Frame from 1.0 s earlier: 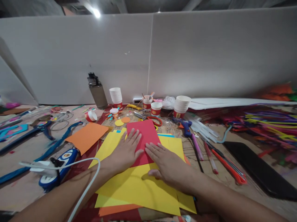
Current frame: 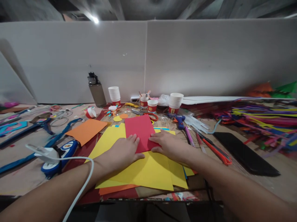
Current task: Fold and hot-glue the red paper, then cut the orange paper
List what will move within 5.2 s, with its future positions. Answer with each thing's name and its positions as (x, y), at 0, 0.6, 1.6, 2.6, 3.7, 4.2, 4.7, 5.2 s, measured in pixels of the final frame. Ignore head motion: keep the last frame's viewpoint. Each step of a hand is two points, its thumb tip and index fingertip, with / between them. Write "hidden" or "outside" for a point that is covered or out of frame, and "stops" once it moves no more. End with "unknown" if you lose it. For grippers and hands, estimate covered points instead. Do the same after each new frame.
left hand: (144, 156)/(139, 141) (141, 149)/(142, 138) (140, 149)/(141, 138) (140, 150)/(142, 137) (141, 150)/(142, 137) (143, 150)/(142, 138) (141, 143)/(140, 144) (139, 140)/(136, 144)
right hand: (152, 150)/(149, 143) (151, 145)/(149, 146) (152, 146)/(149, 142) (151, 145)/(149, 143) (151, 146)/(148, 143) (150, 145)/(149, 144) (149, 142)/(149, 143) (153, 138)/(152, 138)

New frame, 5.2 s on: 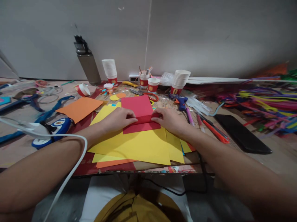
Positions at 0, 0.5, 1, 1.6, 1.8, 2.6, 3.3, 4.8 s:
blue hot glue gun: (181, 101) (181, 101) (185, 97) (185, 82) (181, 88) (160, 114) (166, 111) (137, 119)
left hand: (138, 119)/(134, 123) (138, 120)/(135, 122) (137, 120)/(136, 122) (134, 117)/(131, 119) (135, 118)/(132, 119) (135, 117)/(132, 120) (135, 117)/(132, 120) (130, 116)/(129, 119)
right hand: (152, 118)/(152, 118) (176, 105)/(186, 104) (185, 104)/(188, 103) (181, 102)/(180, 91) (178, 101)/(176, 94) (160, 121)/(163, 120) (168, 119)/(170, 119) (139, 127)/(139, 121)

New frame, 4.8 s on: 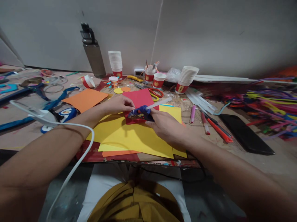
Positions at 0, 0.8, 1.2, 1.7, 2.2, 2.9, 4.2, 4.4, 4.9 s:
blue hot glue gun: (143, 112) (172, 106) (174, 105) (176, 106) (170, 106) (156, 109) (142, 109) stops
right hand: (144, 121)/(144, 115) (175, 115)/(177, 114) (176, 114)/(178, 113) (178, 115)/(178, 112) (171, 116)/(173, 117) (158, 119)/(159, 117) (147, 119)/(147, 117) (146, 119)/(147, 117) (144, 119)/(145, 116)

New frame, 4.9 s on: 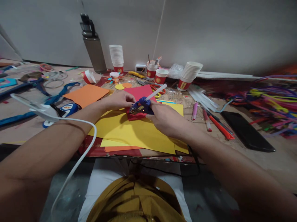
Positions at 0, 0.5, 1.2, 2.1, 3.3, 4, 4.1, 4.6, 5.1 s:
blue hot glue gun: (143, 105) (157, 106) (168, 105) (179, 104) (169, 105) (163, 105) (167, 105) (152, 106) (146, 107)
right hand: (146, 115)/(147, 113) (160, 115)/(161, 114) (170, 114)/(173, 115) (180, 113)/(183, 113) (172, 116)/(176, 116) (166, 116)/(167, 115) (168, 115)/(171, 115) (158, 117)/(158, 114) (152, 117)/(151, 114)

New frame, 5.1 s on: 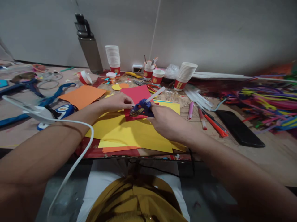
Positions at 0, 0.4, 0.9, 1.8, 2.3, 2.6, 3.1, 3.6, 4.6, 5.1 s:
blue hot glue gun: (143, 107) (143, 107) (157, 105) (189, 89) (185, 93) (183, 96) stops
left hand: (134, 108)/(130, 112) (134, 108)/(129, 111) (135, 108)/(130, 111) (138, 116)/(134, 115) (138, 116)/(135, 114) (141, 114)/(140, 114) (135, 118)/(129, 114) (143, 105)/(139, 99) (143, 115)/(137, 99) (149, 124)/(147, 106)
right hand: (149, 117)/(148, 114) (149, 117)/(146, 113) (160, 116)/(160, 114) (183, 94)/(185, 94) unknown

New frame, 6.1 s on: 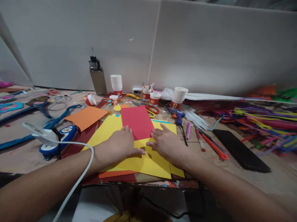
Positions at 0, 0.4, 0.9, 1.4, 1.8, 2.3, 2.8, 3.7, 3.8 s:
left hand: (146, 154)/(132, 134) (147, 148)/(141, 128) (146, 147)/(141, 128) (139, 131)/(135, 121) (141, 140)/(142, 124) stops
right hand: (146, 144)/(152, 139) (144, 145)/(143, 131) (142, 152)/(141, 135) (150, 137)/(147, 128) stops

